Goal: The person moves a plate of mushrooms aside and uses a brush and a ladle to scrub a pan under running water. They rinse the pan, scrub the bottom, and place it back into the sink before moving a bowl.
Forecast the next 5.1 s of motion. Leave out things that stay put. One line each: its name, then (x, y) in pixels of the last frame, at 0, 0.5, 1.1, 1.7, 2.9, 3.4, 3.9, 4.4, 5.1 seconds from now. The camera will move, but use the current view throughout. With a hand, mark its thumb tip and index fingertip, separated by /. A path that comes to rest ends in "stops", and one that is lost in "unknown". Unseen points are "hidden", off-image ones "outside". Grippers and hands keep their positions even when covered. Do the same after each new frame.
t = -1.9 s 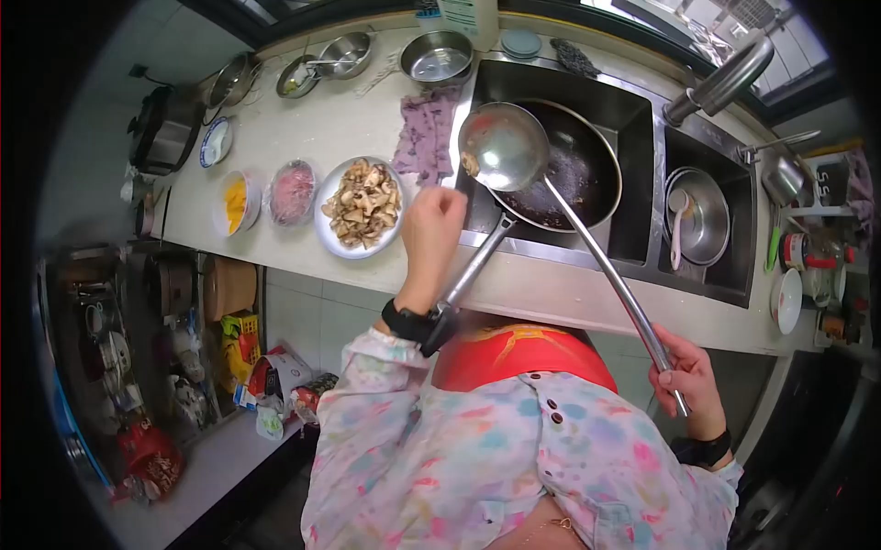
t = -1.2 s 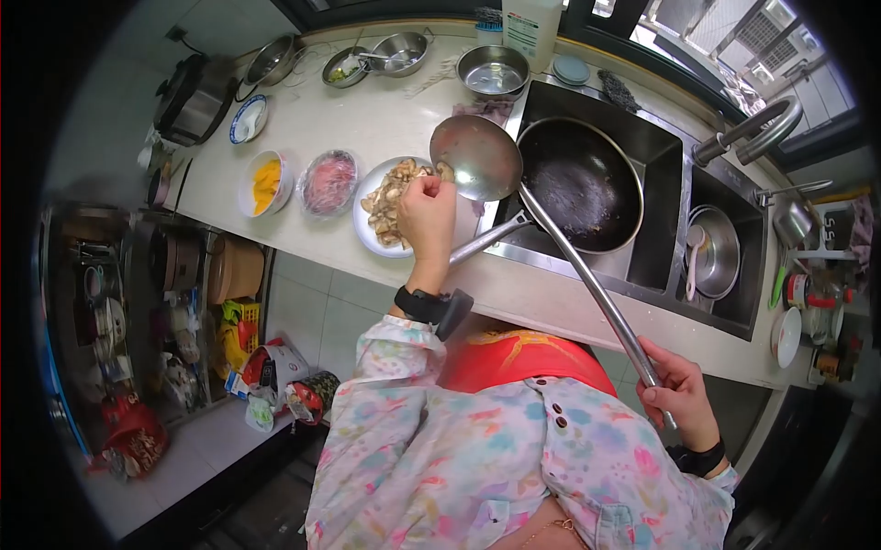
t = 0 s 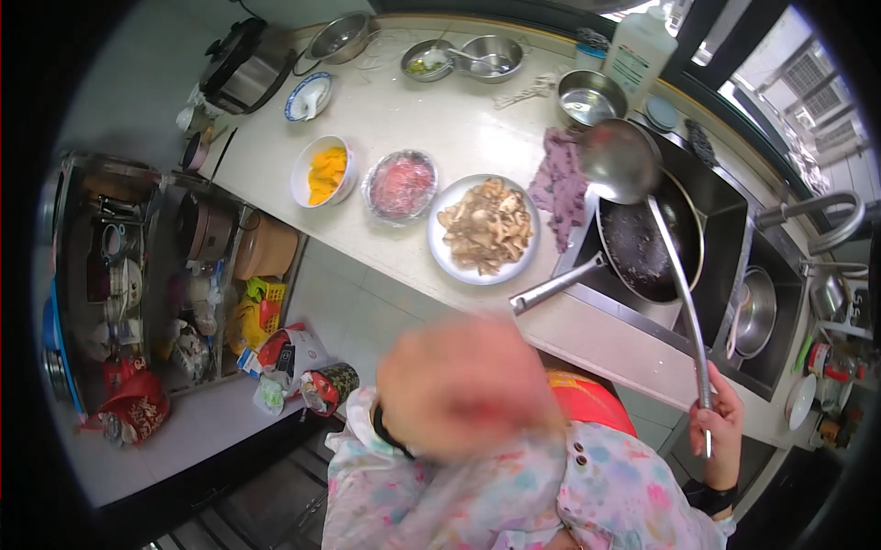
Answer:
long steel ladle: (670, 250) (698, 269) (734, 273) (734, 273) (704, 328) (674, 257) (697, 299) (680, 281) (718, 312)
white plate of mushrooms: (483, 228) (483, 228) (483, 228) (483, 228) (483, 228) (483, 228) (483, 228) (455, 227) (440, 225)
plastic-wrapped bowl of raw meat: (401, 187) (401, 187) (401, 187) (401, 187) (401, 187) (401, 187) (397, 151) stops
left hand: (521, 397)/(522, 364) (619, 311)/(620, 286) (709, 267)/(707, 271) (746, 262)/(742, 261) (612, 285)/(614, 262) (414, 253)/(415, 253) (420, 189)/(422, 191) (418, 251)/(417, 246) (571, 309)/(572, 318)
right hand: (702, 415)/(707, 363) (696, 365)/(706, 330) (781, 322)/(782, 310) (778, 202)/(776, 195) (705, 400)/(705, 372) (677, 337)/(681, 308) (700, 399)/(706, 366) (686, 365)/(687, 333) (695, 363)/(700, 338)

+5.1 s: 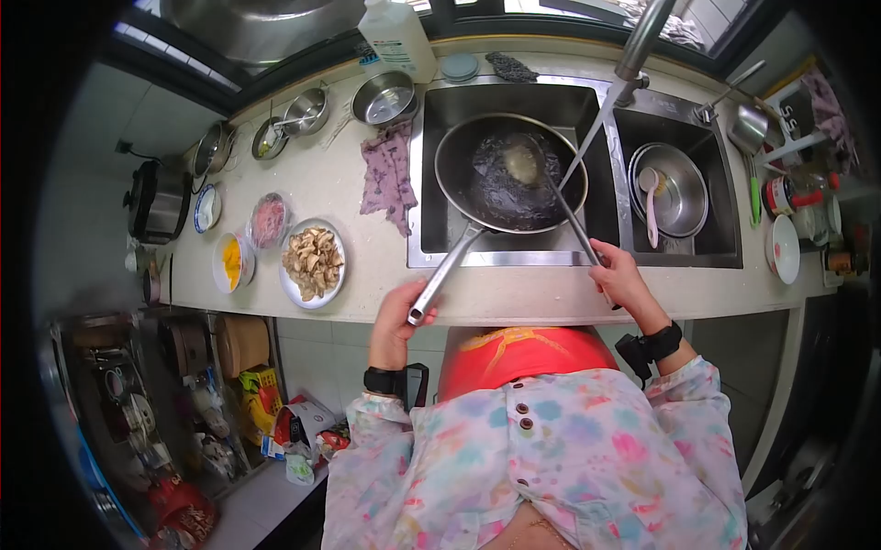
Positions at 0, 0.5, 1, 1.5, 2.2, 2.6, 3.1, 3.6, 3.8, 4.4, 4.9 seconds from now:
long steel ladle: (564, 206) (561, 218) (607, 215) (585, 217) (573, 190) (538, 219) (473, 235) (441, 183) (423, 179) (391, 175) (401, 178)
black frying pan with steel handle: (511, 173) (514, 170) (515, 154) (520, 175) (510, 172) stops
pink dish brush: (650, 203) (650, 203) (650, 203) (650, 203) (656, 192) (656, 192) (528, 187) (552, 200) (480, 196) (489, 209) (478, 189)
left hand: (422, 279)/(432, 286) (487, 268)/(503, 260) (511, 273)/(513, 255) (476, 288)/(471, 264) (603, 238)/(588, 229) (523, 253)/(517, 239) (474, 270)/(468, 250) (431, 268)/(437, 231) (406, 270)/(409, 232) (403, 266)/(400, 231) (404, 264)/(397, 225)
right hand: (593, 270)/(591, 242) (612, 274)/(609, 243) (623, 294)/(617, 261) (582, 265)/(578, 244) (659, 214)/(661, 203) (678, 234)/(676, 208) (550, 204)/(543, 194) (564, 216)/(561, 210) (496, 205)/(492, 198) (517, 217)/(512, 203) (494, 203)/(491, 193)

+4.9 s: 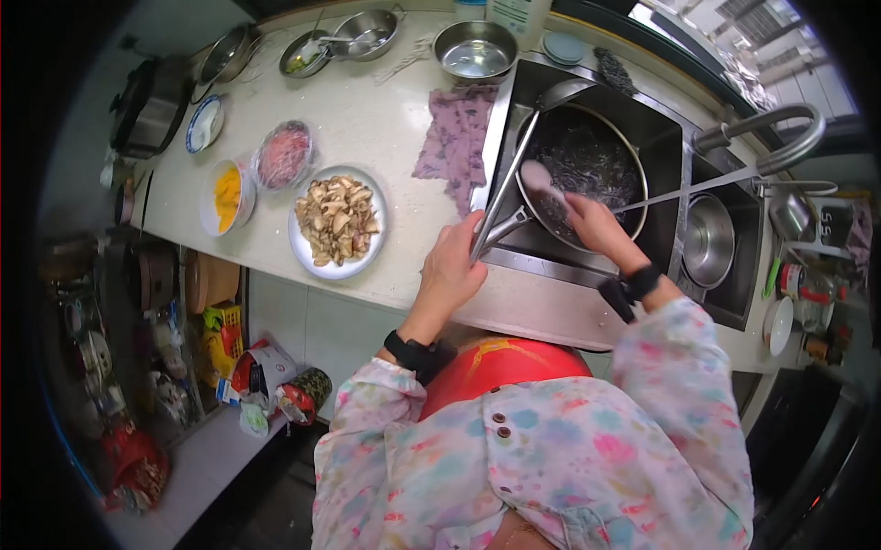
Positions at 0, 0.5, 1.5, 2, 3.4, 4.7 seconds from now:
long steel ladle: (513, 165) (519, 166) (538, 167) (532, 165) (532, 172) (593, 260)
pink dish brush: (551, 188) (549, 173) (559, 205) (568, 214) (585, 230) (616, 218)
left hand: (472, 260)/(477, 213) (473, 260)/(479, 213) (476, 265)/(485, 219) (479, 261)/(484, 214) (488, 264)/(493, 225) (568, 286)/(565, 271)
right hand: (571, 212)/(567, 198) (563, 192)/(561, 182) (580, 229)/(576, 221) (588, 246)/(580, 232) (606, 264)/(600, 249) (627, 244)/(625, 234)

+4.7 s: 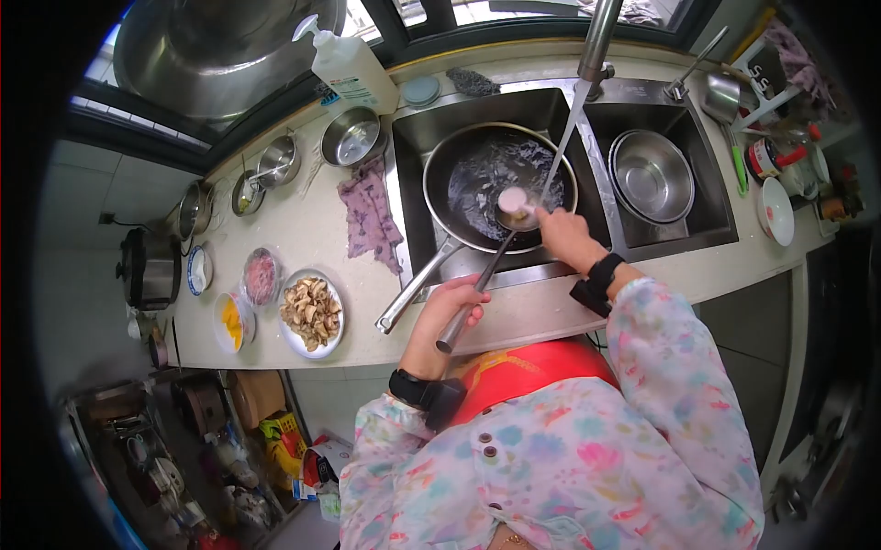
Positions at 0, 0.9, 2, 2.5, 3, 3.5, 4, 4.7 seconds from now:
long steel ladle: (496, 258) (489, 254) (470, 240) (484, 260) (462, 239) (504, 257) (547, 244) (563, 260)
black frying pan with steel handle: (498, 187) (498, 187) (498, 187) (498, 187) (498, 187) (498, 187) (501, 182) (500, 168)
pink dish brush: (526, 208) (527, 213) (568, 216) (556, 196) (553, 195) (497, 239) (534, 247) (593, 232)
left hand: (475, 292)/(480, 279) (483, 283)/(480, 265) (465, 277)/(461, 254) (472, 299)/(469, 276) (456, 286)/(446, 253) (479, 275)/(476, 276) (415, 272)/(446, 282) (554, 204)/(568, 216)
right hand: (548, 225)/(544, 216) (544, 232)/(542, 226) (589, 238)/(588, 225) (568, 221)/(571, 208) (566, 219)/(569, 207) (495, 277)/(498, 269) (547, 316)/(552, 290) (624, 302)/(611, 276)

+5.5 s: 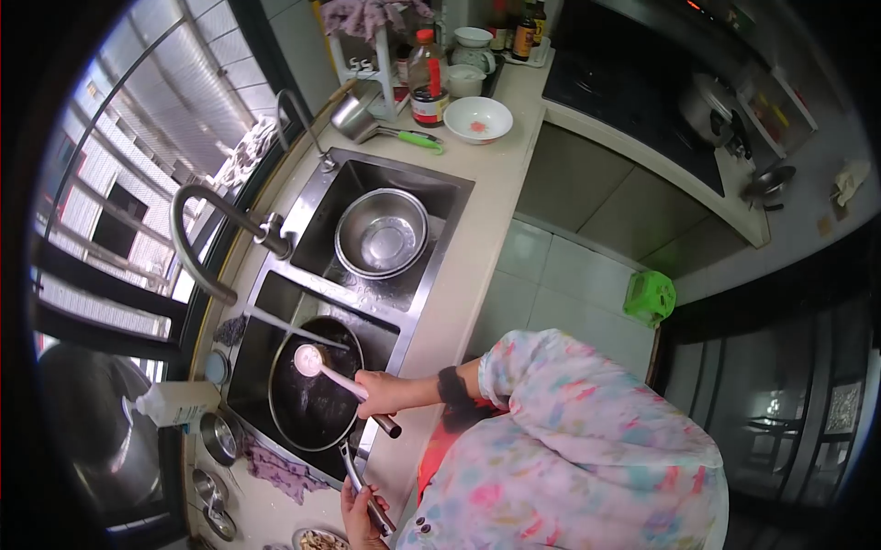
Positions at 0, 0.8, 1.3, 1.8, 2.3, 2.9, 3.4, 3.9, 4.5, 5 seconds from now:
long steel ladle: (358, 386) (344, 417) (349, 418) (336, 429) (336, 429) (336, 429) (336, 429) (336, 429) (326, 421) (342, 411)
pink dish brush: (332, 374) (320, 378) (326, 373) (326, 384) (325, 386) (321, 382) (322, 385) (322, 381) (313, 371) (318, 360)
white plate of mushrooms: (319, 542) (319, 542) (319, 542) (319, 542) (319, 542) outside outside outside stops
left hand: (366, 489)/(367, 483) (349, 460)/(344, 446) (350, 477)/(344, 469) outside outside outside outside outside (336, 485)/(342, 480) (349, 462)/(350, 450)
right hand: (364, 414)/(363, 392) (347, 385)/(342, 373) (345, 372)/(337, 366) (350, 383)/(338, 377) (343, 388)/(338, 380) (337, 384)/(335, 378) (337, 387)/(336, 381) (340, 385)/(335, 376) (330, 376)/(330, 369) (336, 356)/(332, 351)

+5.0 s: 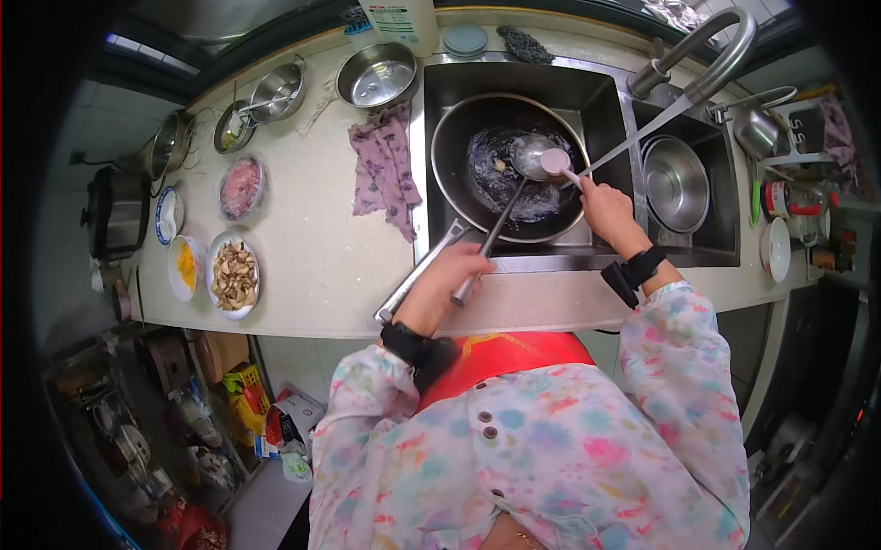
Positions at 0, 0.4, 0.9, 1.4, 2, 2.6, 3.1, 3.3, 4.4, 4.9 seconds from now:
long steel ladle: (505, 213) (460, 176) (459, 173) (463, 176) (469, 182) (471, 183) (472, 181) (471, 176) (476, 173) (479, 173)
pink dish brush: (569, 173) (516, 222) (535, 209) (546, 216) (529, 200) (523, 229) (523, 194) (486, 186) (548, 167) (538, 145)
left hand: (488, 266)/(490, 253) (422, 282)/(422, 251) (418, 289)/(418, 262) (419, 290)/(420, 262) (420, 291)/(421, 267) (419, 290)/(420, 266) (420, 289)/(422, 264) (422, 289)/(424, 263) (425, 285)/(425, 258) (428, 281)/(427, 253)
right hand: (587, 196)/(586, 188) (548, 240)/(546, 232) (560, 234)/(560, 218) (561, 235)/(560, 224) (548, 223)/(547, 214) (550, 247)/(544, 236) (534, 216)/(534, 206) (509, 208)/(506, 193) (555, 187)/(559, 179) (547, 166)/(545, 158)

